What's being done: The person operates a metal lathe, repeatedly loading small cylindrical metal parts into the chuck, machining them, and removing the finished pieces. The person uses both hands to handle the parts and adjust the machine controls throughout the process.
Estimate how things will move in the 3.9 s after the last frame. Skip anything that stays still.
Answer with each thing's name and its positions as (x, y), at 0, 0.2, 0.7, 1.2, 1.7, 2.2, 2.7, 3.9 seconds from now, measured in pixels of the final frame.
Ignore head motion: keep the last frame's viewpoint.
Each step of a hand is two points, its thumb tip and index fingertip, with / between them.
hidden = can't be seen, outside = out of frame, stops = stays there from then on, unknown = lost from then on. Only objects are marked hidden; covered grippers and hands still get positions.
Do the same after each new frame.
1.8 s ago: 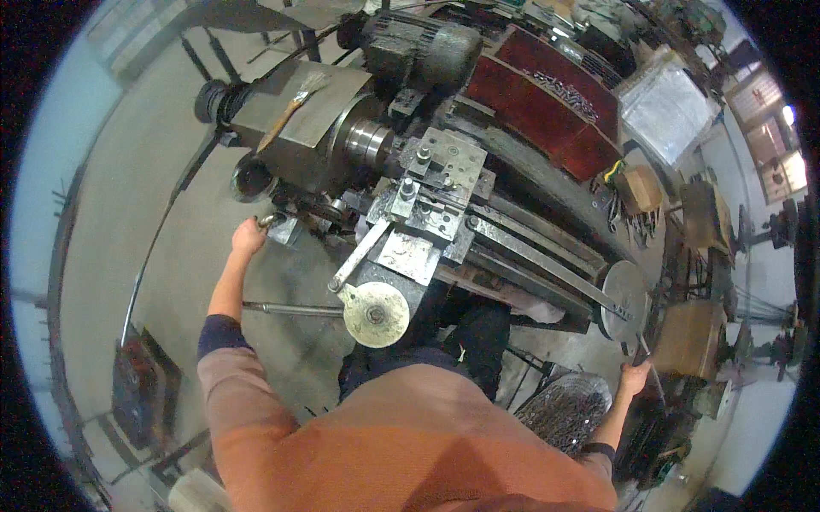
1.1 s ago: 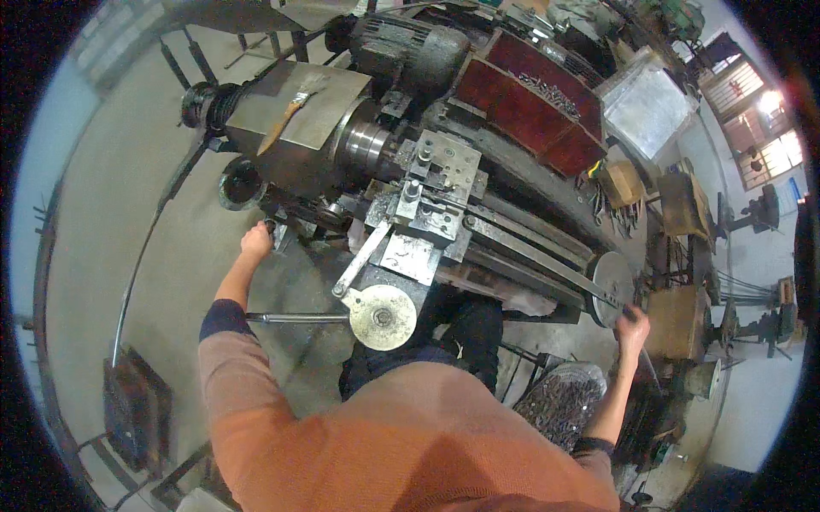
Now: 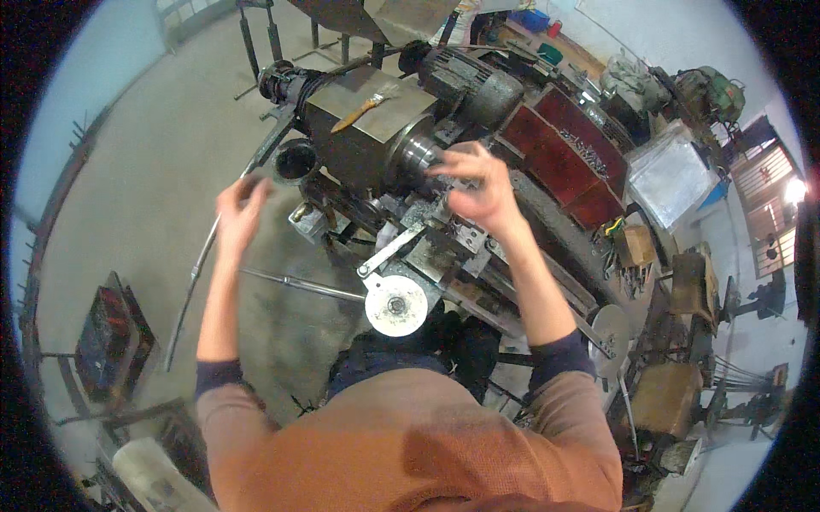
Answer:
steel carriage lever with grey disc: (629, 412) (629, 412) (629, 412) (629, 412) (629, 412) (629, 412) (629, 412) (597, 404)
long steel collet lever: (209, 243) (209, 243) (209, 243) (209, 243) (213, 219) (173, 178) (199, 180) (199, 180)
lathe tool slide block: (455, 230) (455, 230) (455, 230) (455, 230) (455, 230) (455, 230) (455, 230) (454, 212)
small cylindrical metal part: (429, 172) (423, 180) (425, 200) (437, 166) (433, 164) (434, 170) stops
left hand: (269, 187)/(267, 184) (408, 182)/(420, 193) (426, 194)/(422, 203) (315, 173)/(311, 157) (216, 239)/(205, 232) (173, 185)/(167, 181) (291, 214)/(290, 210) (233, 231)/(230, 230)
right hand: (449, 200)/(432, 171) (444, 221)/(428, 194) (444, 233)/(429, 212) (448, 175)/(448, 167) (439, 173)/(442, 169) (441, 172)/(441, 168) (558, 250)/(557, 232) (584, 422)/(587, 424)

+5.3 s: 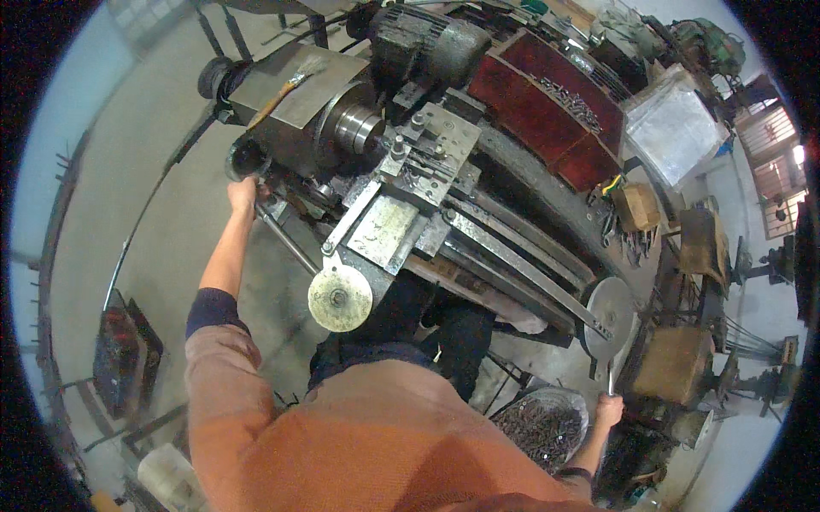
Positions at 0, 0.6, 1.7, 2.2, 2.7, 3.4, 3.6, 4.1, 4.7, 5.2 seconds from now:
steel cross-slide lever with pale disc: (284, 237) (275, 223) stops
steel carriage lever with grey disc: (611, 387) (634, 395) stops
long steel collet lever: (146, 207) (146, 207) (151, 182) (169, 233) (180, 197) (199, 157) (194, 154) (200, 169) (185, 198) (154, 256)
small cylindrical metal part: (381, 140) (381, 140) (381, 140) (387, 133) (552, 83) hidden hidden hidden hidden hidden
small cylindrical metal part: hidden hidden hidden hidden hidden hidden (552, 410) hidden hidden (529, 331)
left hand: (255, 176)/(258, 179) (252, 198)/(246, 190) (167, 175)/(161, 170) (188, 233)/(181, 244) (173, 233)/(167, 246) (191, 196)/(188, 197) (185, 187)/(181, 187) (194, 199)/(184, 198) (196, 211)/(183, 199) (395, 267)/(400, 259)
right hand: (606, 394)/(613, 401) (586, 386)/(608, 385) (448, 150)/(447, 122) (385, 137)/(397, 126) (542, 115)/(550, 93) (579, 418)/(583, 416) (547, 415)/(554, 412) (555, 411)/(561, 414) (558, 406)/(566, 405) (521, 367)/(537, 338)

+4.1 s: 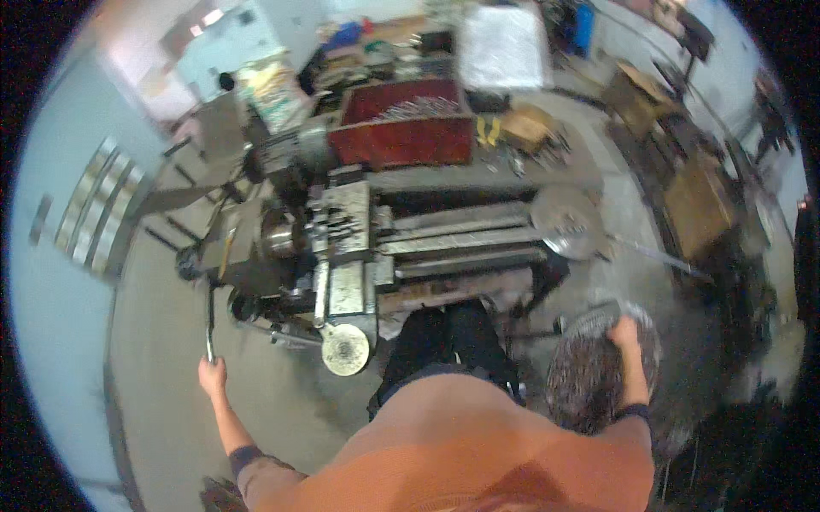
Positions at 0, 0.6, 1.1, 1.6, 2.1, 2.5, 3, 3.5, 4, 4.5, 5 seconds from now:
long steel collet lever: (210, 333) (212, 355) (205, 394) (205, 394) (205, 394) (205, 394) (205, 394) (219, 431) (220, 424) (224, 421) (226, 418)
small cylindrical metal part: hidden hidden (481, 280) (414, 312) (390, 315) (341, 292) (303, 243) (311, 224) stops
left hand: (219, 358)/(211, 361) (225, 365)/(211, 362) (334, 297)/(341, 294) (404, 309)/(418, 317) (389, 316)/(388, 321) (326, 313)/(326, 302) (202, 410)/(192, 401) (223, 434)/(223, 435) stops
right hand: (611, 328)/(618, 327) (609, 323)/(617, 316) (503, 310)/(490, 279) (453, 343)/(422, 317) (422, 336)/(396, 327) (362, 302)/(349, 297) (318, 247)/(308, 239) (317, 224)/(312, 217) stops

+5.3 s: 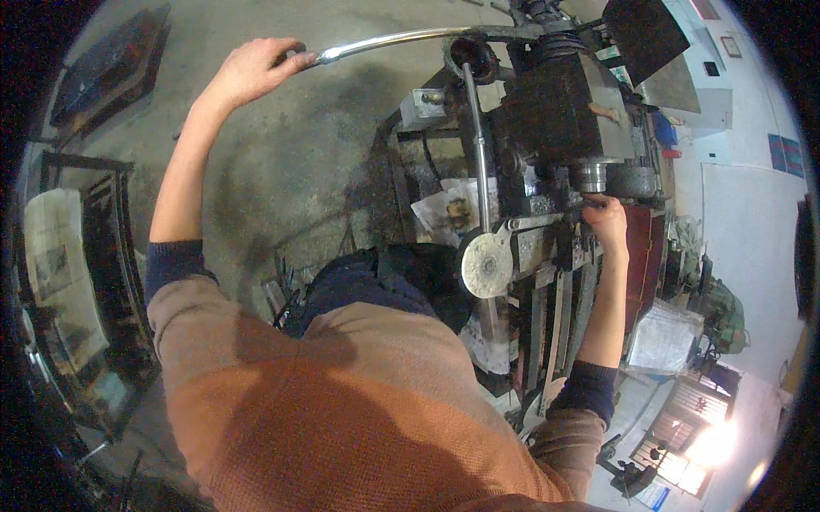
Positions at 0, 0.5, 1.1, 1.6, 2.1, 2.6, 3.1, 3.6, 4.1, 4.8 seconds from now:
long steel collet lever: (333, 54) (356, 5) outside (459, 2) stops
left hand: (311, 56)/(292, 51) (316, 20)/(324, 7) outside (271, 148)/(275, 139) (288, 257)/(292, 248) (264, 232)/(261, 233) (267, 223)/(264, 224) (272, 222)/(269, 223) stops
right hand: (585, 209)/(589, 196) (586, 217)/(592, 203) (585, 209)/(591, 196) (600, 241)/(611, 222) (541, 345)/(554, 328) (523, 358)/(532, 343) (514, 354)/(522, 340) (507, 362)/(513, 346) (509, 362)/(514, 345) (501, 362)/(507, 347)

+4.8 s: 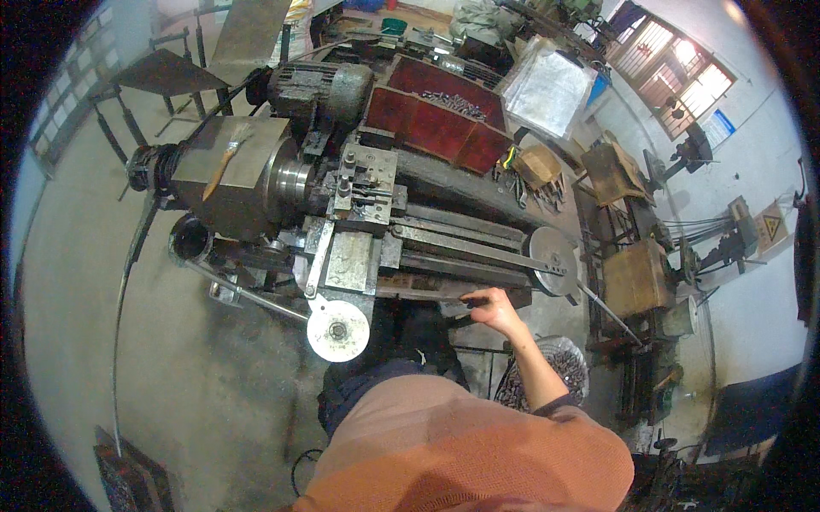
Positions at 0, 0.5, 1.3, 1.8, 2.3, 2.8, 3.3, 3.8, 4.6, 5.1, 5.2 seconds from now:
steel cross-slide lever with pale disc: (246, 294) (246, 294) (246, 294) (246, 294) (246, 294) (246, 294) (246, 294) (246, 294) (246, 294) (259, 305) (259, 301)
steel carriage lever with grey disc: (611, 314) (611, 314) (611, 314) (611, 314) (611, 314) (611, 314) (611, 314) (611, 314) (611, 315) (580, 320) (581, 327)
left hand: (293, 437)/(293, 437) (292, 436)/(292, 436) (282, 433)/(282, 433) (275, 430)/(274, 428) (275, 432)/(272, 428) (280, 440)/(278, 435) (257, 403)/(255, 396) (222, 295)/(214, 291) (202, 267)/(199, 267) (201, 261)/(204, 264) (206, 256)/(208, 258)
right hand: (475, 312)/(465, 298) (476, 314)/(466, 300) (485, 351)/(478, 338) (475, 450)/(480, 447) (472, 427)/(477, 424) (478, 428)/(481, 425) (485, 445)/(487, 440) (512, 347)/(507, 326) (597, 312)/(605, 299) (581, 341)/(586, 343) (584, 352)/(590, 355)

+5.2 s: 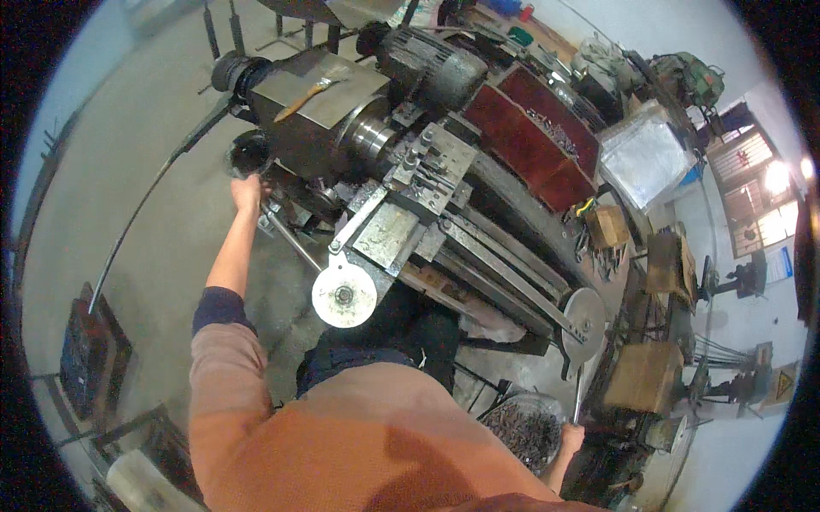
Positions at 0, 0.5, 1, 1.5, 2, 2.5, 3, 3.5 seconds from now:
steel cross-slide lever with pale disc: (288, 234) (287, 234) (286, 235) (266, 243) (247, 290) (252, 275) (244, 275) (253, 278)
steel carriage lever with grey disc: (578, 399) (567, 403) (569, 392) (596, 398) (570, 401) (569, 399) (598, 391) (618, 387)
lathe tool slide block: (430, 173) (429, 170) (423, 169) (425, 176) (411, 193) (416, 191) (410, 190) (416, 201)
left hand: (258, 172)/(259, 175) (255, 173)/(256, 176) (251, 177)/(253, 181) (222, 202)/(222, 203) (187, 271)/(186, 271) (193, 250)/(192, 249) (190, 254)/(188, 257) (250, 206)/(245, 196)
right hand: (568, 424)/(572, 429) (555, 427)/(560, 432) (556, 411)/(568, 409) (590, 399)/(595, 402) (560, 419)/(565, 426) (554, 416)/(564, 423) (591, 381)/(599, 379) (576, 389)/(599, 382)

